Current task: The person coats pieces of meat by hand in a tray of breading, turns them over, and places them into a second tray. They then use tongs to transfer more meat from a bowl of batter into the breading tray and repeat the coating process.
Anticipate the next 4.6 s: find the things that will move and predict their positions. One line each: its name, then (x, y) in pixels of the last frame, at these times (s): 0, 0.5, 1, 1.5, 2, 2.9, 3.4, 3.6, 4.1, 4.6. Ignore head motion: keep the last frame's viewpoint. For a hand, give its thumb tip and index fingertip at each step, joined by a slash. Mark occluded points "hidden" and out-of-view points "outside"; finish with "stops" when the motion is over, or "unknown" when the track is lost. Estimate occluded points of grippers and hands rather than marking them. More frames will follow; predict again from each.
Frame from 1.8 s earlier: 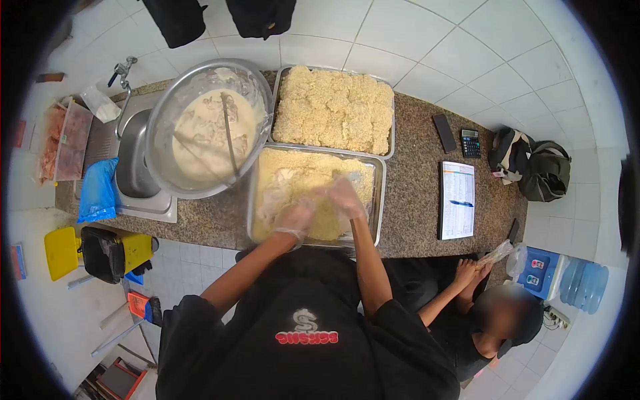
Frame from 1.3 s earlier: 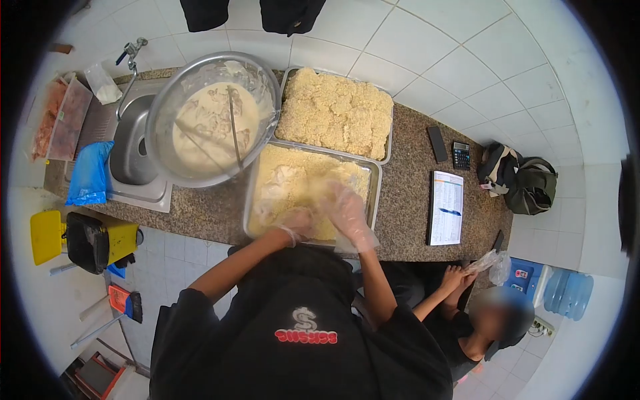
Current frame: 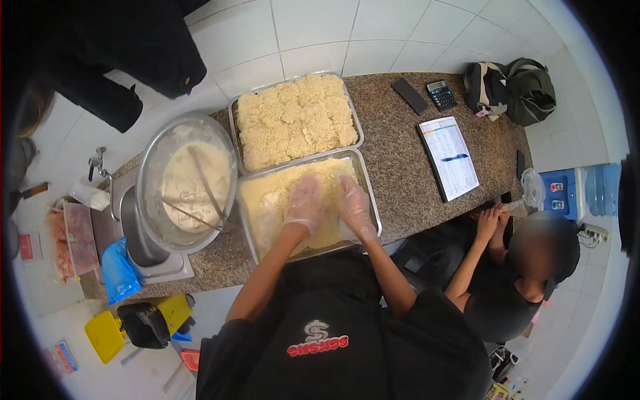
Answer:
breaded meat piece: (306, 195) (307, 196) (303, 199) (303, 134) (294, 144) stops
breaded meat piece: (270, 201) (270, 201) (270, 201) (270, 201) (270, 201) (270, 201) (270, 201) (270, 201) (270, 201) (303, 222)
left hand: (328, 206)/(317, 177) (319, 232)/(314, 211) (293, 217)/(287, 198) (308, 143)/(305, 137) (267, 149)/(265, 145) (297, 131)/(292, 119) (250, 242)/(248, 242) (254, 246)/(251, 242) (313, 233)/(308, 221) (319, 235)/(310, 227)
right hand: (344, 189)/(345, 177) (308, 191)/(312, 180) (309, 199)/(311, 190) (297, 116)/(297, 106) (282, 129)/(283, 107) (317, 182)/(322, 168) (305, 189)/(304, 182) (280, 210)/(281, 198) (296, 198)/(312, 188) (314, 231)/(323, 214)

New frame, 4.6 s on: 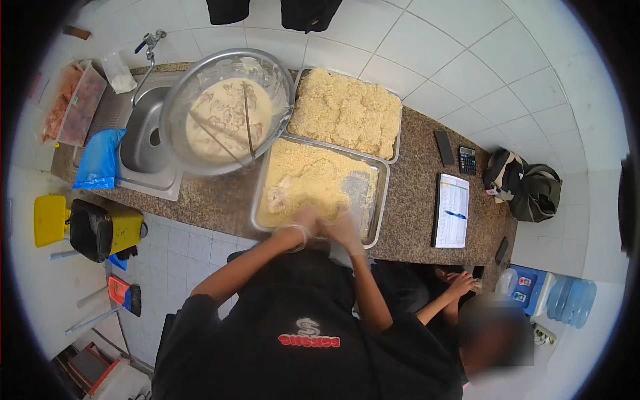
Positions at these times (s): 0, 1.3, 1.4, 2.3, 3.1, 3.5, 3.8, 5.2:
breaded meat piece: (312, 203) (329, 184) (327, 189) (329, 195) (333, 187) (336, 185) (350, 176) (347, 117)
left hand: (322, 221)/(316, 210) (316, 211)/(313, 195) (325, 211)/(318, 201) (320, 218)/(317, 208) (336, 202)/(335, 186) (320, 204)/(323, 186) (314, 184)/(309, 164) (342, 123)/(346, 108)
right hand: (323, 214)/(336, 203) (316, 177)/(329, 180) (312, 184)/(327, 184) (321, 207)/(333, 203) (361, 179)/(364, 177) (333, 181)/(341, 176) (343, 178)/(349, 178) (345, 117)/(359, 102)

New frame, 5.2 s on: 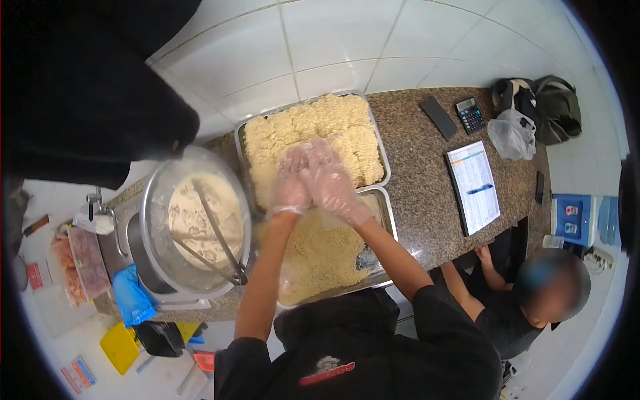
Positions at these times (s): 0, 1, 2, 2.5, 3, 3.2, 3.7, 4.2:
breaded meat piece: (307, 168) (300, 191) stops
breaded meat piece: hidden (286, 277) (330, 247) (326, 254) (327, 239) (326, 247) (324, 240) (317, 248)
left hand: (307, 174)/(303, 153) (268, 272)/(268, 259) (308, 283)/(301, 270) (336, 275)/(323, 261) (327, 256)/(320, 243) (319, 266)/(310, 251) (289, 269)/(283, 251) (311, 271)/(306, 265)
right hand: (303, 176)/(309, 146) (311, 240)/(310, 228) (317, 274)/(327, 257) (325, 290)/(336, 279) (333, 248)/(337, 232) (330, 243)/(348, 233) (316, 262)/(332, 254) (320, 256)/(328, 237)

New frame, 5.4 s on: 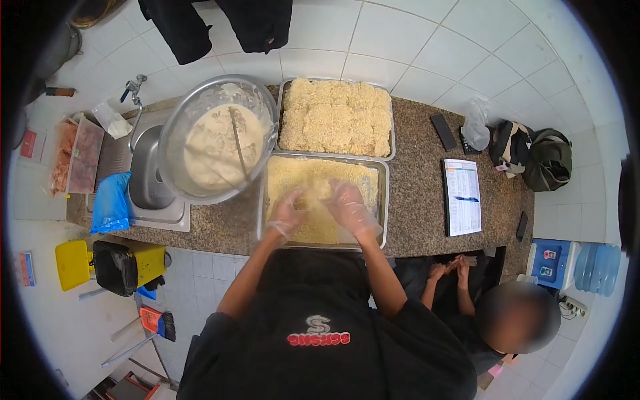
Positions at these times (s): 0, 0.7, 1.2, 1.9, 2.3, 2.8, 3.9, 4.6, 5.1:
breaded meat piece: (318, 191) (312, 198) (326, 187) (340, 180) (305, 175) (314, 192) (312, 201) (330, 194) (330, 189)
left hand: (307, 210)/(306, 189) (315, 229)/(310, 222) (313, 188)/(308, 176) (353, 185)/(349, 183) (315, 168)/(310, 169) (284, 176)/(294, 179) (313, 190)/(300, 188) (327, 199)/(322, 188) (330, 194)/(332, 179)
right hand: (322, 197)/(330, 186) (323, 222)/(338, 223) (327, 194)/(335, 186) (362, 200)/(363, 198) (339, 195)/(348, 193) (316, 203)/(327, 193) (339, 190)/(342, 192) (359, 190)/(358, 193) (330, 187)/(332, 166)

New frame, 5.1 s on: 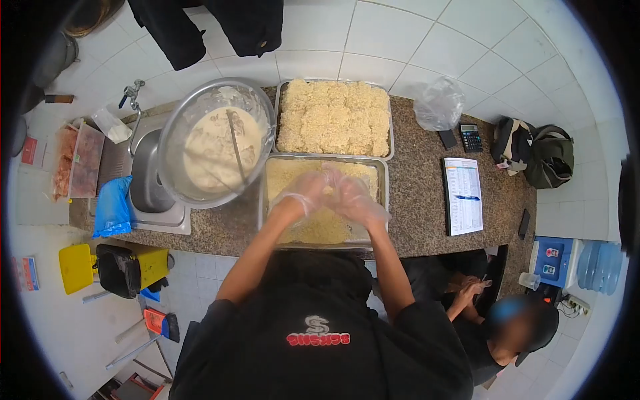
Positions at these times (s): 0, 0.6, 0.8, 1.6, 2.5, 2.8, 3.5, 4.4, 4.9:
breaded meat piece: (328, 191) (336, 182) (334, 185) (300, 115) (297, 126) (300, 131) stops
left hand: (327, 196)/(330, 180) (328, 191)/(328, 168) (331, 195)/(330, 171) (300, 144)/(292, 146) (298, 154)/(297, 141) (317, 122)/(307, 105) (290, 195)/(286, 185) (272, 217)/(272, 211) (268, 217)/(269, 215)
right hand: (327, 189)/(329, 168) (335, 195)/(338, 181) (333, 195)/(333, 177) (294, 113)/(304, 102) (295, 100)/(303, 93) (353, 155)/(351, 153) (328, 198)/(334, 199) (308, 194)/(305, 186) (284, 220)/(285, 203)

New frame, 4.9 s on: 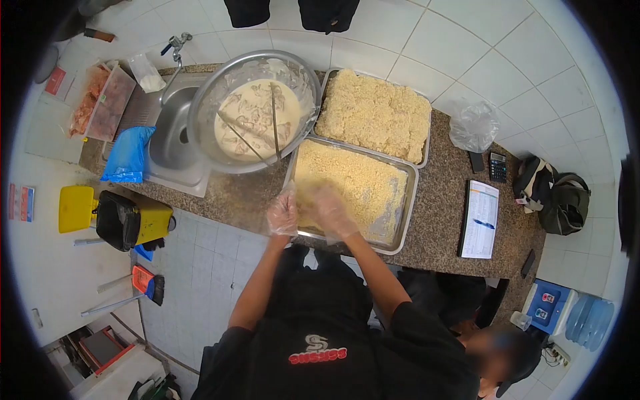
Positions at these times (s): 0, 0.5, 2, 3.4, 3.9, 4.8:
left hand: (293, 196)/(294, 195) (290, 196)/(291, 194) (284, 198)/(285, 194) (291, 178)/(288, 191) (269, 183)/(269, 199) (331, 181)/(332, 173)
right hand: (308, 202)/(313, 186) (322, 165)/(322, 165) (316, 197)/(315, 190) (360, 219)/(360, 215) (307, 217)/(307, 209) (330, 191)/(330, 182)

